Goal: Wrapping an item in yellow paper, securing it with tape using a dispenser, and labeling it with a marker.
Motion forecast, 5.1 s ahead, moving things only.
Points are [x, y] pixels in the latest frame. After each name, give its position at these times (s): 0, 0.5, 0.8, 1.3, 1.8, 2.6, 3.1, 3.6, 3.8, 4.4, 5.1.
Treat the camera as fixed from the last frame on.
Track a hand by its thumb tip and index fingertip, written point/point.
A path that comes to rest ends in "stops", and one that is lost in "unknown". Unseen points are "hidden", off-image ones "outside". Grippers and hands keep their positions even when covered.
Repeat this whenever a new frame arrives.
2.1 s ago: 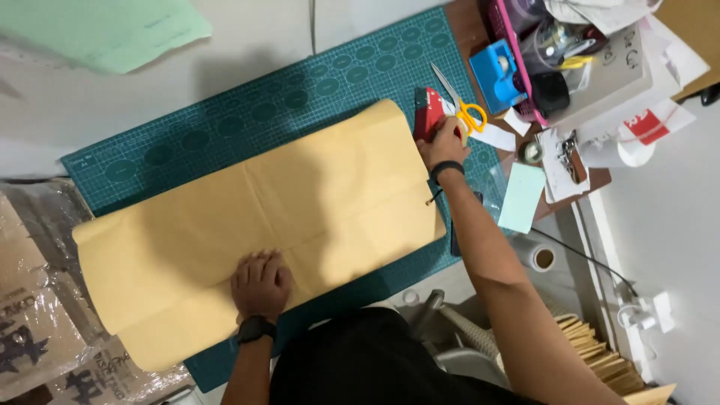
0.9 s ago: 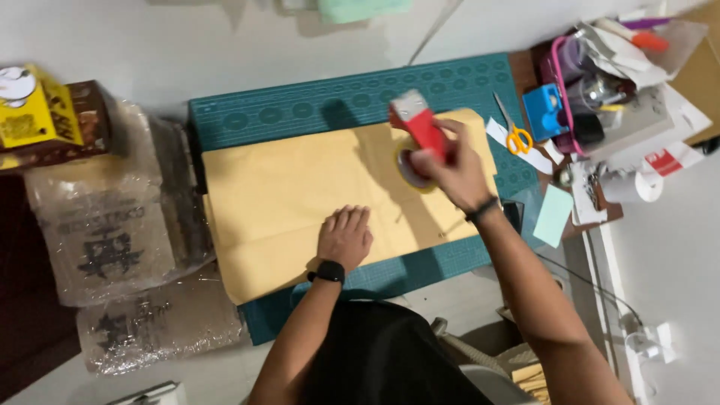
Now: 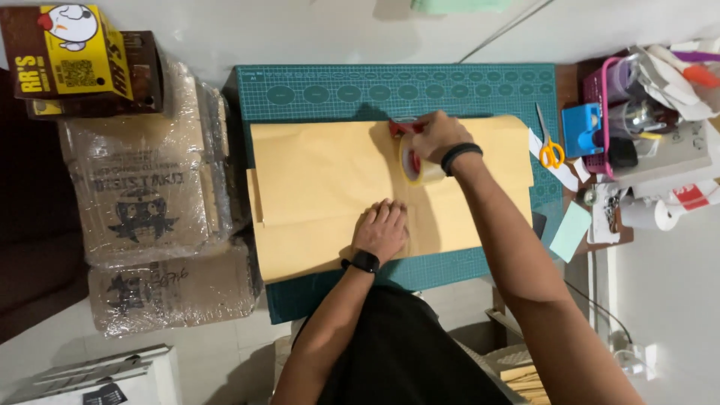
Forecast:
red tape dispenser with clear tape roll: [414, 152] [423, 220] [436, 272] [436, 298] [457, 316] [402, 85] [392, 81] [399, 82] [396, 81] [383, 84] [497, 231]
left hand: [404, 226]/[405, 205] [396, 226]/[390, 213] [395, 220]/[407, 208] [397, 219]/[411, 207] [409, 231]/[414, 206] [422, 258]/[412, 207] [416, 257]/[412, 207] [421, 253]/[416, 209] [418, 254]/[418, 211] [413, 252]/[418, 207] [419, 255]/[412, 210]
right hand: [414, 135]/[411, 133] [421, 221]/[426, 208] [432, 287]/[438, 266] [429, 303]/[433, 286] [456, 302]/[451, 291] [404, 91]/[409, 68] [396, 84]/[394, 69] [402, 91]/[404, 71] [397, 90]/[404, 71] [381, 86]/[380, 76] [521, 243]/[508, 204]

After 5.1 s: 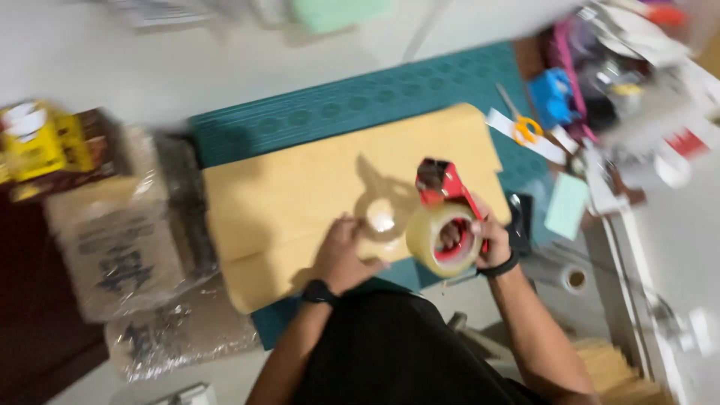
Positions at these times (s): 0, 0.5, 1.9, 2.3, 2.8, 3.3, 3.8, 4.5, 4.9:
red tape dispenser with clear tape roll: [444, 223] [493, 306] [546, 256] [536, 260] [551, 260] [550, 267] [547, 281] [547, 276] [549, 276]
left hand: [382, 261]/[365, 218] [379, 245]/[381, 228] [601, 194]/[587, 194] [570, 193]/[554, 206] [575, 204]/[564, 209] [628, 215]/[627, 213] [608, 229]/[590, 232] [614, 220]/[618, 218] [626, 219]/[615, 220]
right hand: [469, 231]/[451, 193] [535, 338]/[516, 290] [599, 234]/[556, 216] [595, 238]/[547, 224] [610, 241]/[565, 226] [605, 246]/[562, 228] [599, 255]/[553, 243] stops

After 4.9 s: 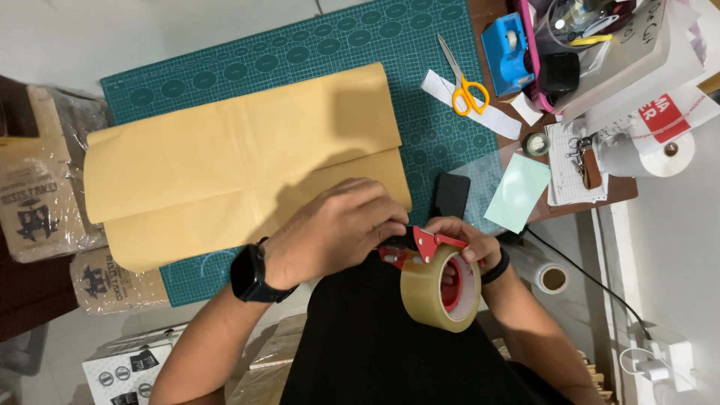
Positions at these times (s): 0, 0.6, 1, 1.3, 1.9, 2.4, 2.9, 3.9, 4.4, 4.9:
yellow paper-wrapped package: [248, 164] [248, 164] [248, 164] [248, 164] [248, 164] [248, 164] [246, 168] [228, 164] [234, 173] [242, 194]
red tape dispenser with clear tape roll: [436, 276] [445, 256] [483, 152] [471, 114] [459, 121] [468, 136] stops
left hand: [406, 226]/[393, 225] [298, 199]/[298, 203] [253, 258]/[258, 278] [302, 357]/[302, 349] [301, 333]/[302, 353] [254, 188]/[228, 159] [263, 185]/[243, 161] [212, 232]/[189, 260] [206, 219]/[193, 246] [194, 220]/[164, 231]
right hand: [465, 258]/[420, 235] [474, 247]/[434, 223] [499, 154]/[507, 126] [464, 141]/[462, 115] [441, 143]/[444, 125] [406, 107]/[431, 100] [390, 108]/[395, 124] [347, 65]/[349, 45] [286, 88]/[311, 89] [324, 151]/[342, 153]

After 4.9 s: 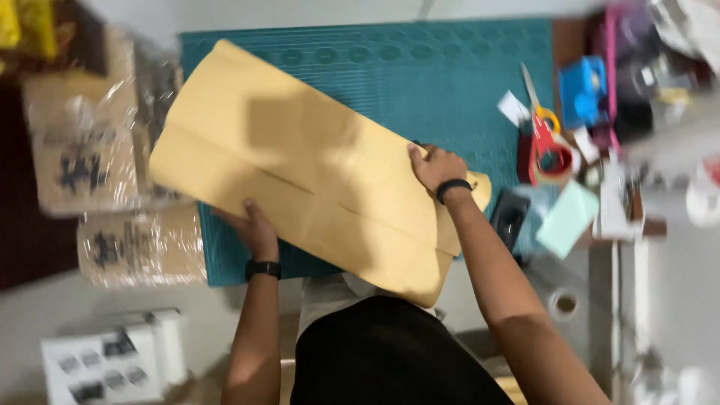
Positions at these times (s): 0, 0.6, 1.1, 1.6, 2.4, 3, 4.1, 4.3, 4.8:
yellow paper-wrapped package: [317, 177] [335, 178] [339, 174] [322, 166] [351, 182] [354, 176] [347, 174] [344, 174] [352, 179]
left hand: [254, 196]/[217, 202] [426, 243]/[448, 224] [417, 238]/[439, 220] [422, 249]/[420, 240] [410, 269]/[402, 259] [416, 282]/[401, 259] [412, 235]/[407, 237] [414, 237]/[407, 239] [415, 237]/[412, 235]
right hand: [414, 148]/[420, 153] [476, 235]/[460, 238] [449, 213]/[431, 224] [430, 209]/[421, 224] [400, 314]/[418, 295] [401, 261]/[406, 262] [395, 266]/[398, 254] [393, 257]/[402, 254] [458, 232]/[461, 229]

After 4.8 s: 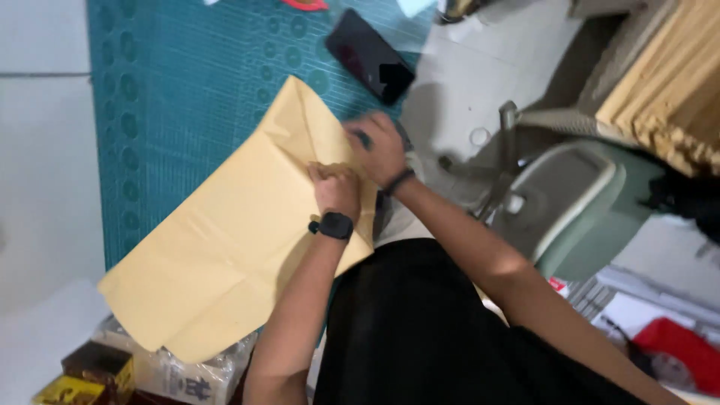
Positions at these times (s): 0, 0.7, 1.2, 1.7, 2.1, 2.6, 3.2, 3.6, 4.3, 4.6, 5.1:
yellow paper-wrapped package: [245, 227] [237, 240] [239, 243] [236, 241] [230, 251] [234, 252] [225, 252] [238, 247] [244, 244] [240, 246] [229, 248]
left hand: [339, 177]/[341, 173] [350, 184]/[345, 188] [358, 174]/[351, 162] [345, 172]/[347, 158] [349, 167]/[345, 156] [347, 164]/[336, 158] [313, 190]/[324, 170] [333, 174]/[330, 170] [339, 205]/[330, 165] [341, 182]/[339, 153] [334, 182]/[321, 175]
right hand: [346, 134]/[346, 128] [291, 130]/[288, 125] [310, 166]/[287, 154] [295, 150]/[297, 149] [311, 146]/[287, 134] [298, 131]/[282, 127] [368, 146]/[356, 129] [365, 190]/[381, 174] [353, 201]/[355, 197] [345, 208]/[346, 204] [340, 238]/[344, 208]

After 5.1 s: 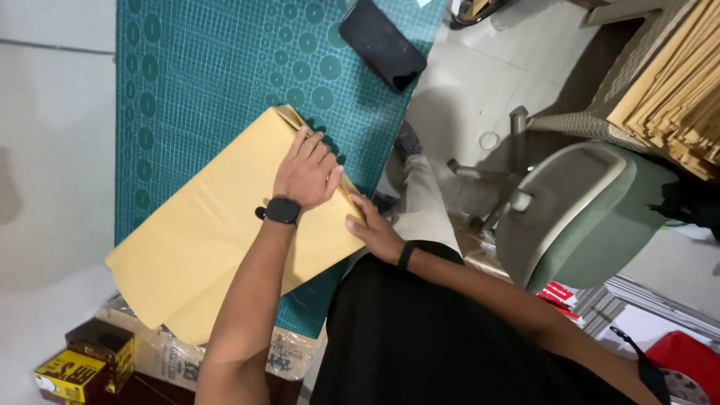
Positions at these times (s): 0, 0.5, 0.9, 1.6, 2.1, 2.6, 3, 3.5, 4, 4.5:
yellow paper-wrapped package: [234, 225] [234, 229] [226, 237] [209, 238] [223, 241] [226, 246] [223, 245] [223, 222] [243, 222] [244, 222]
red tape dispenser with clear tape roll: outside outside outside outside [322, 65] [312, 67] [333, 92] [395, 170] [391, 210] [391, 208]
left hand: [342, 167]/[329, 160] [343, 169]/[329, 169] [341, 173]/[331, 172] [344, 182]/[335, 174] [354, 180]/[342, 172] [360, 182]/[351, 169] [360, 179]/[349, 168] [338, 182]/[331, 173] [328, 175]/[333, 152] [334, 174]/[329, 171]
right hand: [345, 222]/[350, 194] [349, 226]/[349, 196] [349, 229]/[350, 199] outside [289, 47]/[276, 51] [272, 63]/[265, 79] [307, 85]/[287, 82] [393, 160]/[376, 137] [391, 203]/[377, 182] [388, 200]/[370, 183]

